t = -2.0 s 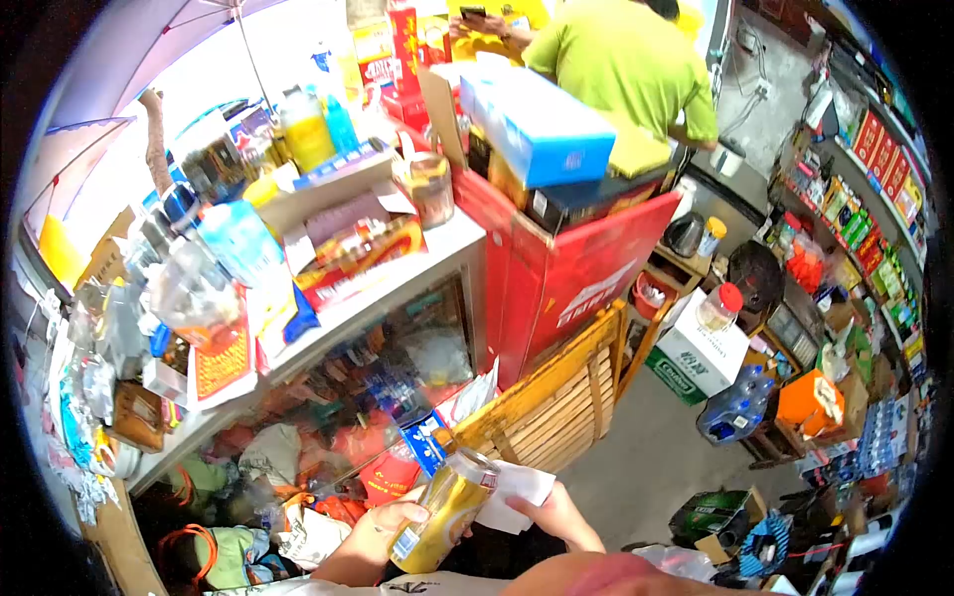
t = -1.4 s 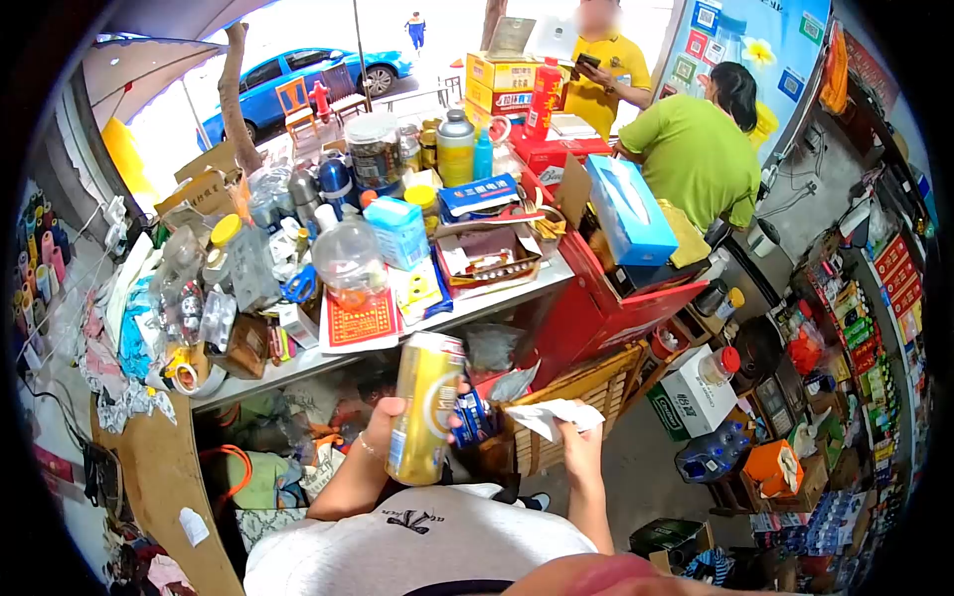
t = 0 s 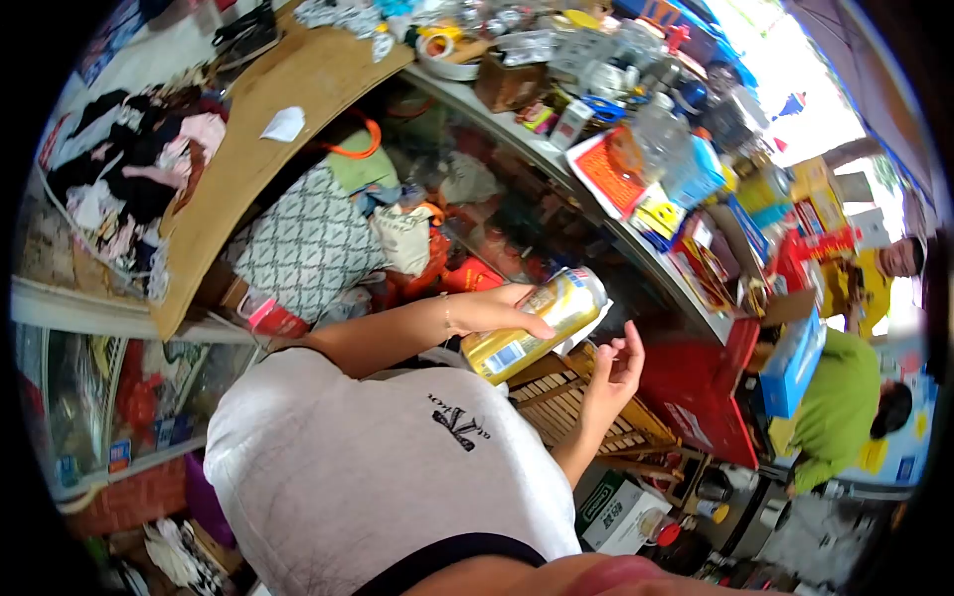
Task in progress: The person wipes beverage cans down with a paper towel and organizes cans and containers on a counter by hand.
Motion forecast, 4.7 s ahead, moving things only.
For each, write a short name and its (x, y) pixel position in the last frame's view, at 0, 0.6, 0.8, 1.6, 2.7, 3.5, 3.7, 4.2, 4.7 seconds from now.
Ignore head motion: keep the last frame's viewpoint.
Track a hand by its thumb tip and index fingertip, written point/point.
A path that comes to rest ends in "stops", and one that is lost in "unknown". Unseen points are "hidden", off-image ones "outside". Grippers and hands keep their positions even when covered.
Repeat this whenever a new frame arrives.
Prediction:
tall gold beer can: (534, 323) (537, 299) (534, 317) (584, 174) (650, 84) (820, 204) (815, 228) (805, 239) hidden
white paper towel: (586, 328) (562, 254) (562, 274) (604, 148) (623, 38) (743, 68) hidden hidden hidden
left hand: (551, 333)/(565, 314) (550, 320)/(556, 292) (541, 340)/(548, 305) (562, 191)/(585, 151) (594, 84)/(615, 37) (753, 131)/(756, 71) (749, 133)/(757, 76) (764, 104)/(760, 50) unknown
right hand: (600, 346)/(630, 324) (571, 310)/(603, 287) (569, 327)/(601, 302) (569, 189)/(611, 167) (652, 116)/(695, 94) (828, 225)/(847, 247) (822, 248)/(840, 274) (813, 263)/(828, 283) unknown

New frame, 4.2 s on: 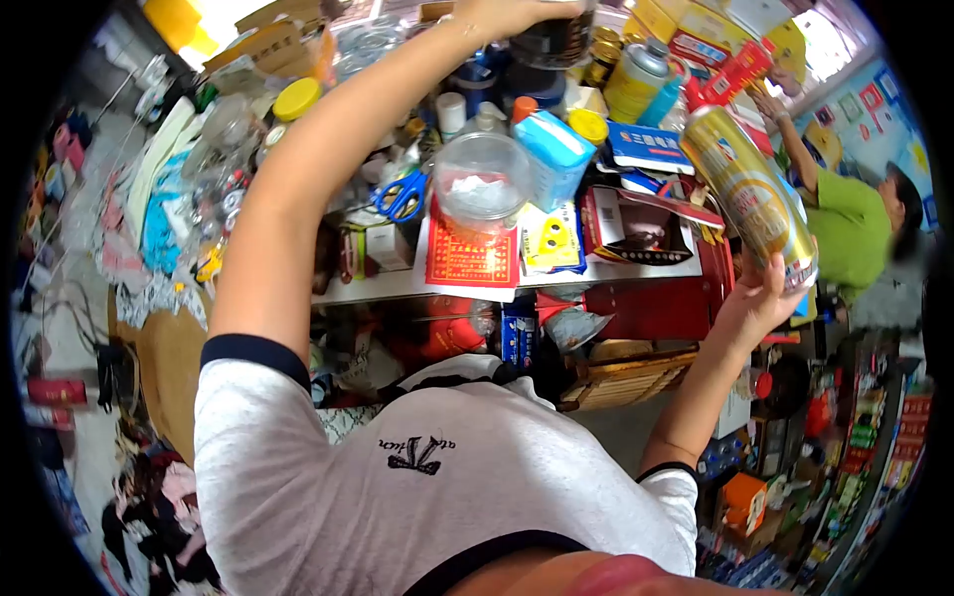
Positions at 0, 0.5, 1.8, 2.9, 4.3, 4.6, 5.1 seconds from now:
tall gold beer can: (750, 197) hidden (650, 245) (657, 261) outside (535, 10) (532, 24)
clear jar with white lid and dark contents: (552, 33) hidden hidden (177, 350) stops

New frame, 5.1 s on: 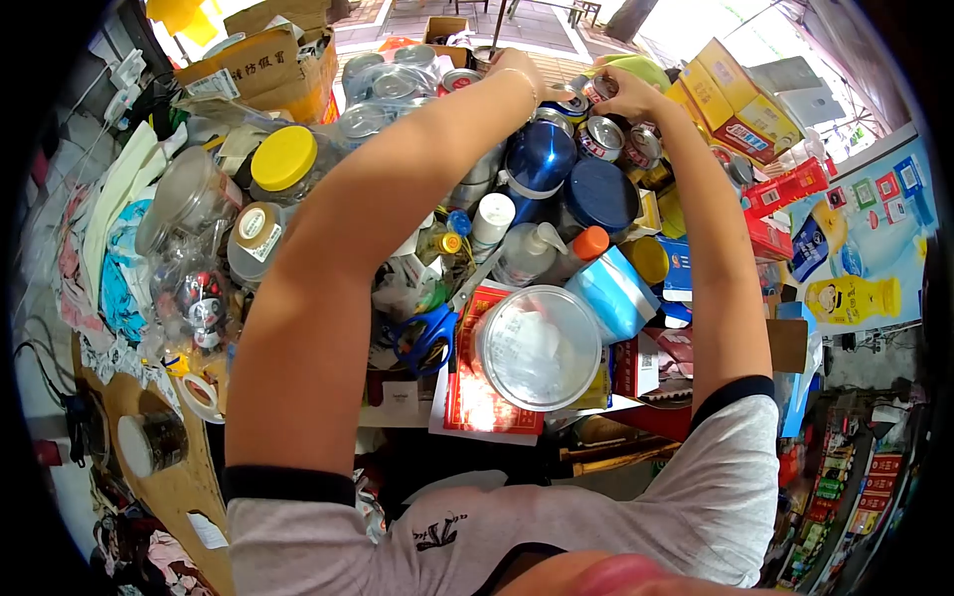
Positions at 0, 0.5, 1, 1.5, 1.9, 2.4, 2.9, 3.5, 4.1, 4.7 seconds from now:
white paper towel: hidden hidden hidden hidden hidden hidden hidden hidden (469, 65) (555, 20)
tall gold beer can: hidden hidden hidden hidden hidden hidden (641, 116) (647, 112) (690, 83) (841, 238)
left hand: (570, 105)/(522, 84) (566, 110)/(530, 88) (551, 106)/(553, 95) (544, 102)/(558, 96) (533, 96)/(566, 97) (529, 85)/(568, 96) (533, 86)/(569, 96) (532, 97)/(566, 97) (538, 90)/(576, 84) (506, 4)/outside
right hand: (594, 109)/(598, 78) (590, 118)/(591, 89) (589, 121)/(593, 98) (590, 99)/(608, 114) (585, 96)/(587, 94) (588, 99)/(594, 96) (627, 126)/(628, 106) (635, 119)/(641, 104) (707, 62)/(711, 45) (901, 288)/(907, 230)

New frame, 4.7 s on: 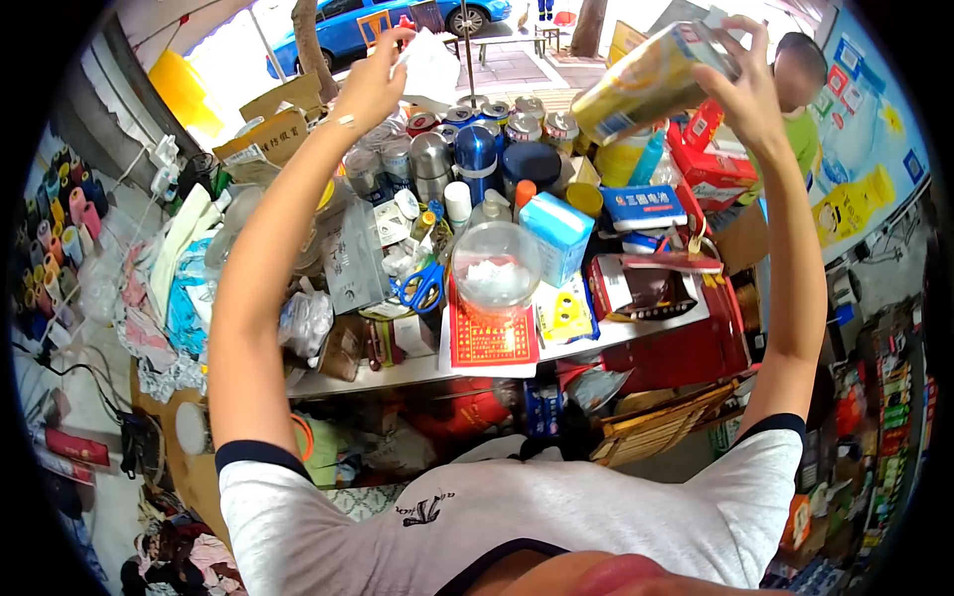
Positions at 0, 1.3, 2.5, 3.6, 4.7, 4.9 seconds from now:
white paper towel: (428, 66) (575, 392) (558, 414) outside (736, 585) (758, 575)
tall gold beer can: (653, 82) (564, 439) (520, 423) (692, 583) (721, 585) (730, 571)
left hand: (401, 67)/(410, 41) (556, 464)/(559, 402) (513, 445)/(521, 389) (671, 587)/(705, 570) (701, 589)/(736, 574) (708, 585)/(740, 558)
right hand: (695, 64)/(707, 35) (600, 417)/(584, 375) (566, 429)/(566, 407) outside (737, 586)/(739, 581) (763, 582)/(766, 566)

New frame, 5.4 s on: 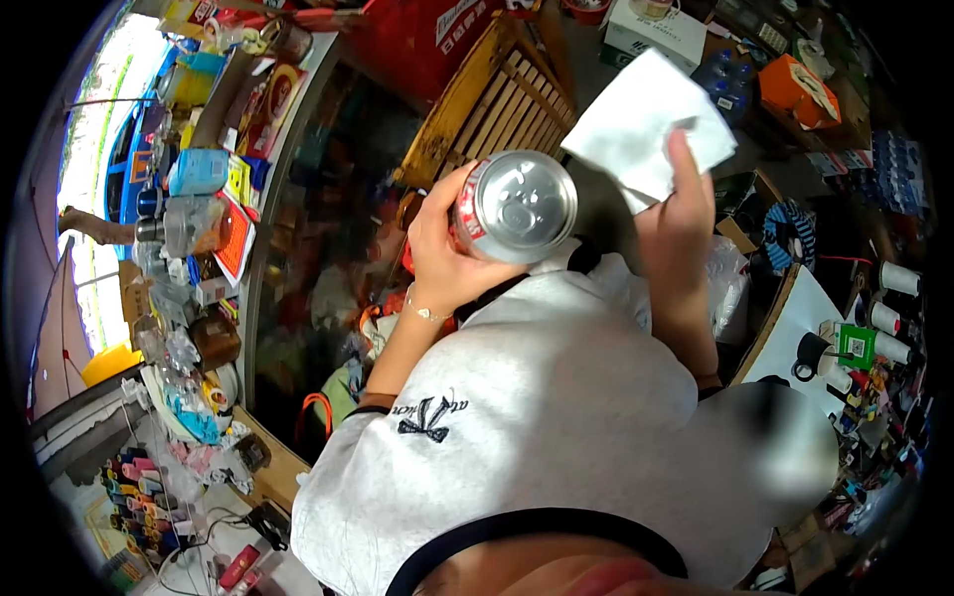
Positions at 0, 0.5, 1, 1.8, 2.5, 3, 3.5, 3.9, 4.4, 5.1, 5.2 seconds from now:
white paper towel: (648, 130) (495, 216) (497, 187) (501, 234) (359, 247) (357, 241) (540, 207) (610, 259) (588, 256) (530, 271) (530, 269)
tall gold beer can: (510, 209) (458, 234) (463, 225) (454, 251) (378, 274) (369, 265) (532, 237) (587, 258) (573, 266) (516, 289) (513, 299)
left hand: (537, 246)/(473, 168) (499, 237)/(462, 188) (467, 249)/(441, 192) (465, 273)/(439, 215) (403, 280)/(369, 247) (389, 288)/(366, 244) (529, 265)/(525, 216) (569, 276)/(588, 244) (564, 285)/(571, 253) (518, 313)/(500, 268) (521, 314)/(502, 271)
right hand: (645, 159)/(650, 122) (512, 259)/(493, 192) (529, 211)/(512, 176) (520, 246)/(514, 231) (385, 280)/(344, 232) (371, 244)/(349, 215) (549, 209)/(548, 193) (614, 261)/(615, 257) (596, 259)/(590, 260) (523, 287)/(528, 266) (524, 281)/(525, 267)

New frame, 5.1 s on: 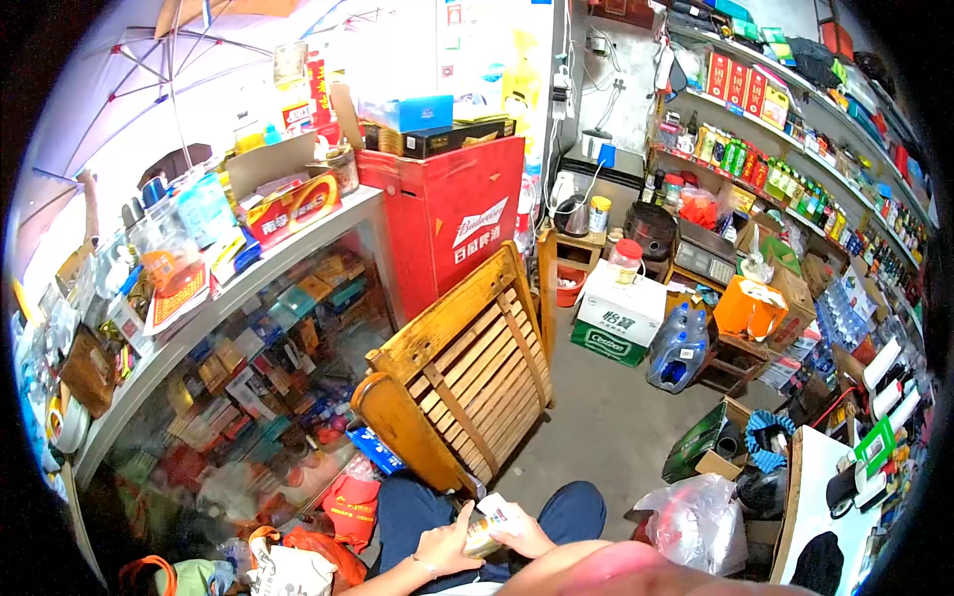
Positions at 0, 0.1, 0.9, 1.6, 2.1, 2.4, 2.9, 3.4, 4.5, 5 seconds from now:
white paper towel: (501, 516) (499, 518) hidden hidden hidden hidden hidden hidden hidden (549, 516)
tall gold beer can: (481, 533) (473, 548) (496, 541) (511, 536) (510, 538) (515, 546) hidden hidden (520, 541) (514, 560)
left hand: (482, 562)/(465, 502) (487, 563)/(465, 509) outside/(312, 583) (567, 564)/outside outside (525, 591)/(584, 595) (512, 559)/(555, 556) (478, 561)/(533, 546) (473, 549)/(510, 569) (510, 585)/(512, 550)
right hand: (490, 534)/(497, 511) (489, 530)/(491, 516) (532, 522)/(509, 526) (538, 523)/(514, 529) (538, 521)/(512, 528) (533, 522)/(512, 527) (532, 521)/(515, 524) (537, 523)/(513, 523) (538, 526)/(521, 526) (541, 543)/(543, 510)

